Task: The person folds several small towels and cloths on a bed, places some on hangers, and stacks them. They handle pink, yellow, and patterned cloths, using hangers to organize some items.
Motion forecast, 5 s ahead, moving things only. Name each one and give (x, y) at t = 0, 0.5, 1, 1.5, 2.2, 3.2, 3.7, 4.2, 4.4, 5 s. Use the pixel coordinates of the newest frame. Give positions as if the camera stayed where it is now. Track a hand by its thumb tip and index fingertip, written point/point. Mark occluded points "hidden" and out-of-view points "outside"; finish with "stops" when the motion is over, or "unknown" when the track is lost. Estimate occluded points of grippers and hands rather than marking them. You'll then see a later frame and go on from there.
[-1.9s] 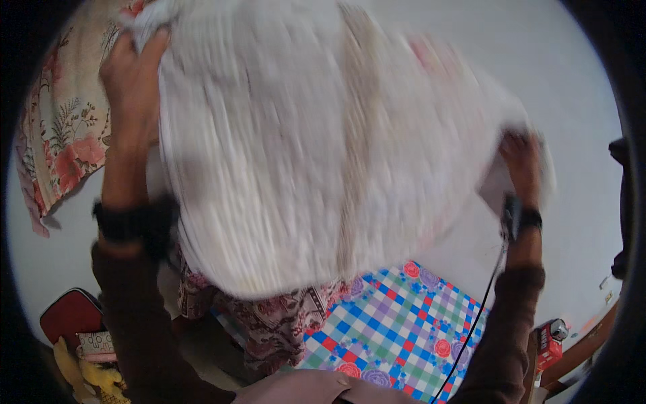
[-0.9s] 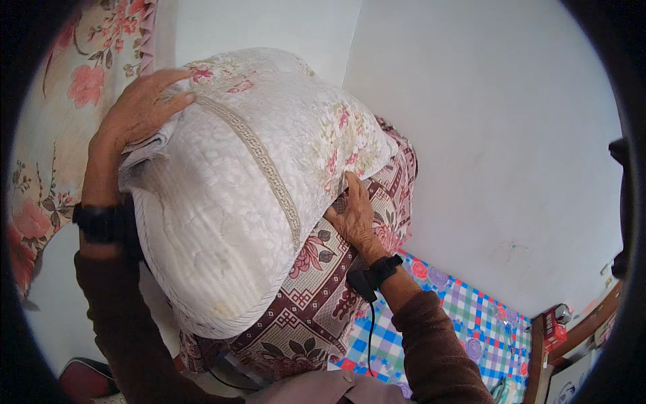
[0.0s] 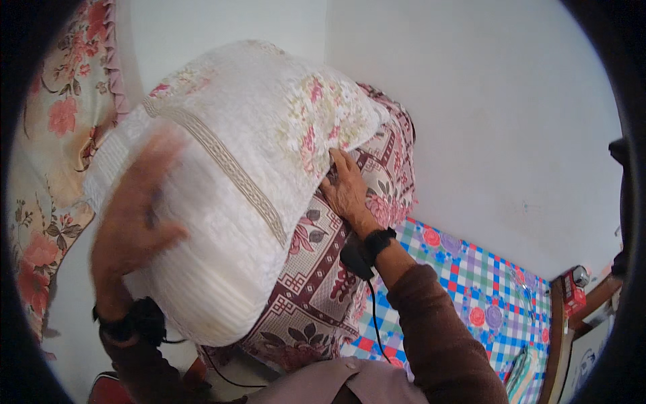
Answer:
left hand: (178, 211)/(168, 144) (252, 327)/(263, 292) (391, 370)/(401, 356) (380, 382)/(382, 370) (421, 384)/(426, 372) outside/(475, 377) outside/(473, 375) outside/(462, 402) (485, 399)/(479, 393) (515, 326)/(519, 313)
right hand: (320, 176)/(334, 150) (388, 328)/(386, 309) outside outside outside outside outside outside outside outside

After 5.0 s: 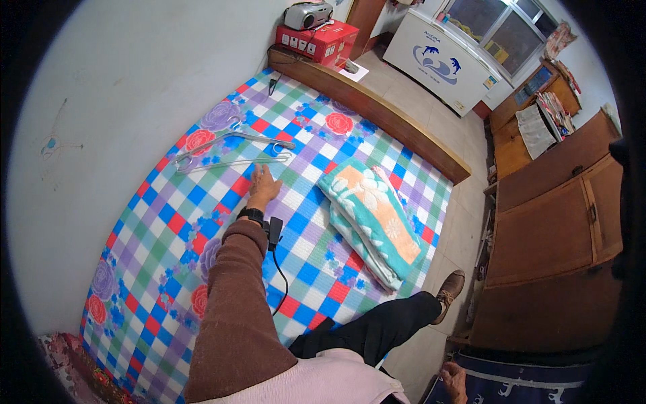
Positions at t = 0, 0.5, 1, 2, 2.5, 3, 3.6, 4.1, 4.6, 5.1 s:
silver metal hanger: (235, 147) (238, 155) (270, 210) (276, 208) stops
teal and orange striped towel: (373, 220) (373, 220) (369, 219) (399, 309) (406, 309) (412, 305) (431, 286) (420, 310) (360, 319) (363, 322)
left hand: (281, 182)/(264, 164) (264, 196)/(260, 180) (292, 265)/(290, 244) (385, 294)/(386, 298) (392, 299)/(389, 308) (367, 271)/(378, 261) (295, 122)/(308, 121) (245, 199)/(260, 187) (237, 284)/(242, 276) (252, 312)/(254, 294)
right hand: (443, 372)/(444, 367) (443, 339)/(443, 335) (384, 266)/(390, 254) (441, 347)/(441, 344) (395, 308)/(403, 304) (472, 307)/(466, 304) (526, 323)/(530, 310) (501, 351)/(502, 344) (417, 369)/(415, 365) (415, 370)/(414, 370)

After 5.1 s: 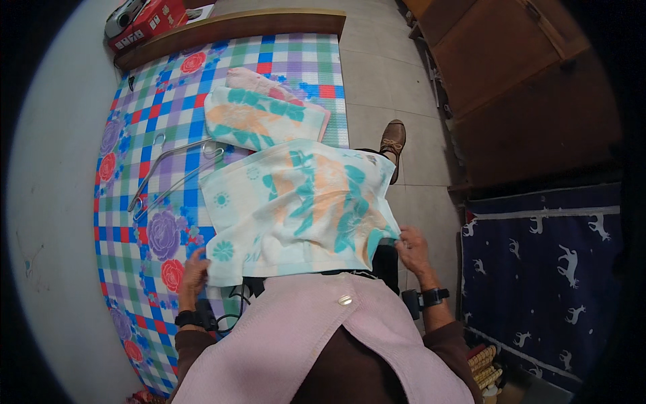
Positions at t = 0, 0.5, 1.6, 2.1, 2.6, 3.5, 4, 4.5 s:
teal and orange striped towel: (301, 212) (303, 175) (295, 176) (314, 240) (329, 225) (326, 218) (339, 218) (336, 224)
left hand: (207, 261)/(204, 245) (177, 190)/(177, 181) (185, 220)/(181, 209) (210, 300)/(207, 290) (332, 181)/(342, 158) (327, 175)/(334, 165) (346, 173)/(341, 165) (345, 182)/(353, 169)
right hand: (400, 239)/(400, 240) (432, 171)/(428, 173) (429, 171)/(428, 156) (428, 231)/(439, 205) (427, 244)/(421, 221) (380, 199)/(376, 190) (379, 178)/(381, 167) (383, 169)/(382, 155)

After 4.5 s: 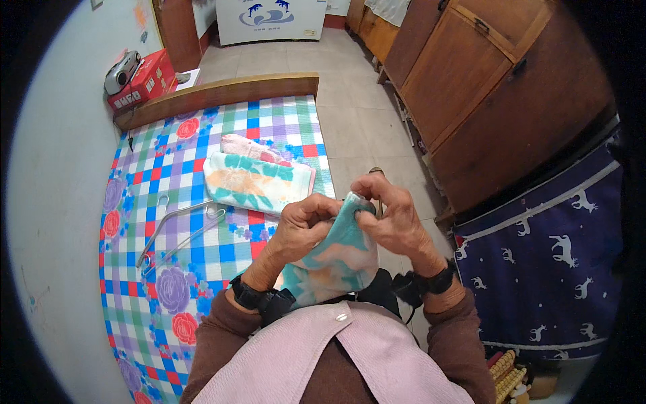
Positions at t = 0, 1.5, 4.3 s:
teal and orange striped towel: (333, 258) (430, 125) (292, 165)
left hand: (336, 224)/(340, 212) (323, 243)/(332, 228) (251, 282)/(254, 267)

